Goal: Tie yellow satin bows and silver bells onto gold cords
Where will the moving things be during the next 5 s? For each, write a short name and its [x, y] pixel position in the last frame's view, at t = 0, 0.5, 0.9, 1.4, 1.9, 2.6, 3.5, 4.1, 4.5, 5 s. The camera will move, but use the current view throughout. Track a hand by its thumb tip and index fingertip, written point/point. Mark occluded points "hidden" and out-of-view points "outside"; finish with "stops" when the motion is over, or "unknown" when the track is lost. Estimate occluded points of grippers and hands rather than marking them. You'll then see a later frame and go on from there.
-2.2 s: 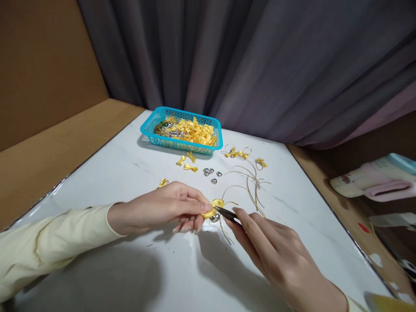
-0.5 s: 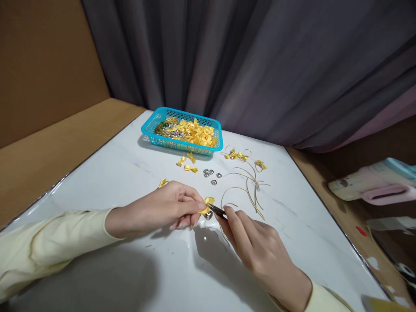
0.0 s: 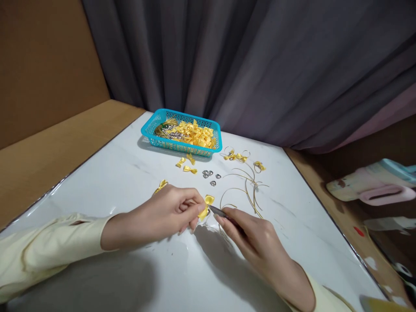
pink-handled thread snips: [224, 216] [235, 221] [247, 221] [253, 238] [318, 263] [264, 212] [237, 212] [236, 217] [222, 228] [251, 214]
yellow satin bow with silver bell: [207, 206] [208, 207] [211, 207] [211, 207] [211, 203] [212, 195] [213, 198] [213, 191] stops
left hand: [208, 205]/[200, 220] [206, 207]/[200, 222] [206, 208]/[206, 218] [199, 214]/[210, 217] [200, 211]/[209, 212] [204, 196]/[206, 205] [216, 194]/[216, 202] [215, 187]/[214, 195] [216, 182]/[214, 192] [215, 184]/[210, 198]
right hand: [221, 219]/[223, 229] [228, 214]/[225, 236] [218, 225]/[220, 210] [222, 241]/[234, 225] [288, 240]/[290, 240] [240, 219]/[231, 199] [215, 211]/[227, 226] [215, 217]/[223, 235] [209, 230]/[208, 247] [229, 215]/[231, 209]

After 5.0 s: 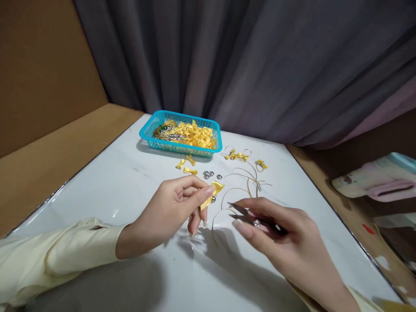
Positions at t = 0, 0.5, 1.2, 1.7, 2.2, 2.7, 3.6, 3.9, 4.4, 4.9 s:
pink-handled thread snips: [255, 219] [242, 214] [241, 216] [242, 217] [237, 215] [231, 208] [230, 204] [226, 207] [233, 207] [230, 208]
yellow satin bow with silver bell: [213, 192] [213, 199] [213, 200] [214, 201] [213, 203] [216, 201] [215, 199] [216, 204] [216, 203] [215, 206]
left hand: [216, 188]/[211, 203] [216, 194]/[210, 214] [215, 196]/[209, 215] [216, 197]/[208, 216] [217, 194]/[210, 217] [218, 197]/[216, 218] [218, 199]/[217, 217] [217, 205]/[217, 219] [218, 203]/[215, 218] [221, 210]/[215, 223]
right hand: [231, 221]/[233, 214] [235, 217]/[241, 205] [234, 218]/[239, 207] [235, 220]/[240, 209] [233, 218]/[238, 202] [239, 220]/[235, 203] [234, 212]/[233, 196] [238, 217]/[232, 205] [231, 212]/[235, 215] [231, 209]/[238, 225]

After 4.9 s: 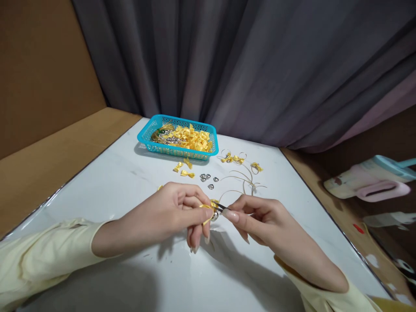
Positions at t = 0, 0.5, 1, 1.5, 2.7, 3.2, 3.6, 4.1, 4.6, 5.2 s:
pink-handled thread snips: [225, 211] [230, 213] [221, 220] [230, 214] [233, 223] [227, 222] [226, 223] [221, 223] [220, 224] [243, 209]
yellow satin bow with silver bell: [211, 209] [212, 210] [211, 216] [212, 211] [210, 207] [212, 212] [212, 213] [212, 213] [212, 217] [202, 220]
left hand: [216, 212]/[211, 225] [216, 214]/[210, 227] [211, 221]/[207, 227] [215, 219]/[210, 224] [211, 215]/[209, 218] [209, 219]/[208, 224] [208, 220]/[207, 225] [210, 223]/[207, 229] [209, 225]/[207, 230] [201, 224]/[200, 220]
right hand: [226, 211]/[233, 227] [232, 219]/[229, 206] [234, 238]/[223, 215] [229, 220]/[228, 221] [234, 223]/[239, 241] [227, 225]/[235, 239] [228, 225]/[236, 241] [223, 226]/[228, 241] [215, 226]/[230, 242] [238, 210]/[246, 219]

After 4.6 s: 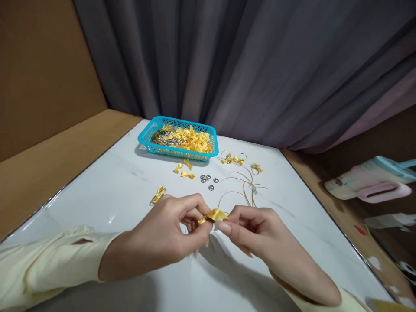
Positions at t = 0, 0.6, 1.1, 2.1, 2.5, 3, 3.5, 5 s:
pink-handled thread snips: [220, 224] [243, 210] [245, 207] [255, 198] stops
yellow satin bow with silver bell: [212, 217] [202, 220] [207, 228] [210, 220] [211, 220] [210, 228] [214, 218] [210, 219]
left hand: [209, 225]/[207, 230] [201, 224]/[200, 221] [199, 231]/[206, 224] [207, 222]/[199, 209] [211, 224]/[201, 217] [212, 221]/[191, 243] [210, 230]/[188, 242] [201, 214]/[191, 240]
right hand: [215, 226]/[230, 242] [238, 210]/[246, 220] [236, 206]/[237, 212] [216, 211]/[218, 201] [217, 212]/[220, 204] [215, 216]/[215, 207] [223, 208]/[229, 202] [215, 220]/[218, 207]

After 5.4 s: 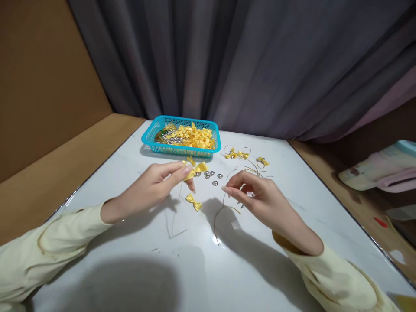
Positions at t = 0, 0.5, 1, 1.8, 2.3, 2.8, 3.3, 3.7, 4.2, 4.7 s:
pink-handled thread snips: [253, 189] [253, 189] [253, 189] [245, 192] [242, 198] [218, 195] [218, 194] [217, 194] [219, 191] [219, 188]
yellow satin bow with silver bell: [195, 171] [192, 176] [187, 177] [195, 177] [199, 188] [199, 192] [200, 190] [201, 192] [201, 188] [204, 183]
left hand: [194, 170]/[195, 192] [190, 172]/[190, 194] [185, 173]/[180, 195] [192, 170]/[193, 186] [198, 183]/[186, 195] [199, 185]/[188, 198] [201, 186]/[186, 198] [202, 189]/[186, 199] [208, 203]/[202, 201] [204, 193]/[199, 207]
right hand: [223, 189]/[228, 191] [181, 219]/[179, 232] [211, 216]/[201, 216] [259, 196]/[250, 199] [237, 204]/[232, 174] [216, 199]/[217, 179] [216, 200]/[216, 181] [215, 201]/[215, 183] [217, 199]/[216, 184] [217, 195]/[219, 180]

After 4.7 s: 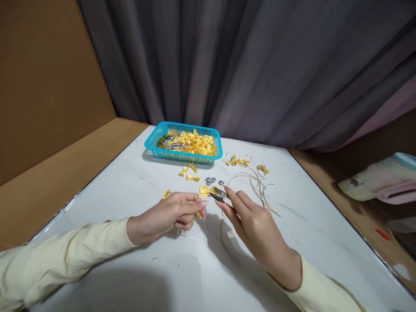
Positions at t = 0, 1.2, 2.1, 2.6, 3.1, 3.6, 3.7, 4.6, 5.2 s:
pink-handled thread snips: [223, 197] [209, 206] [216, 193] [184, 166] [241, 211] [254, 218] stops
yellow satin bow with silver bell: [208, 192] [201, 201] [199, 200] [152, 157] stops
left hand: [208, 202]/[202, 216] [214, 214]/[200, 224] [176, 250]/[160, 266] [160, 248]/[151, 266] [169, 239]/[161, 259] [210, 243]/[205, 260] [213, 239]/[208, 253] [210, 216]/[216, 230] [215, 219]/[209, 237]
right hand: [221, 205]/[223, 189] [214, 211]/[212, 203] [201, 200]/[208, 190] [173, 170]/[174, 167] [242, 211]/[246, 217] [212, 237]/[210, 242] [221, 232]/[217, 243] [219, 216]/[220, 239] [211, 229]/[204, 233]

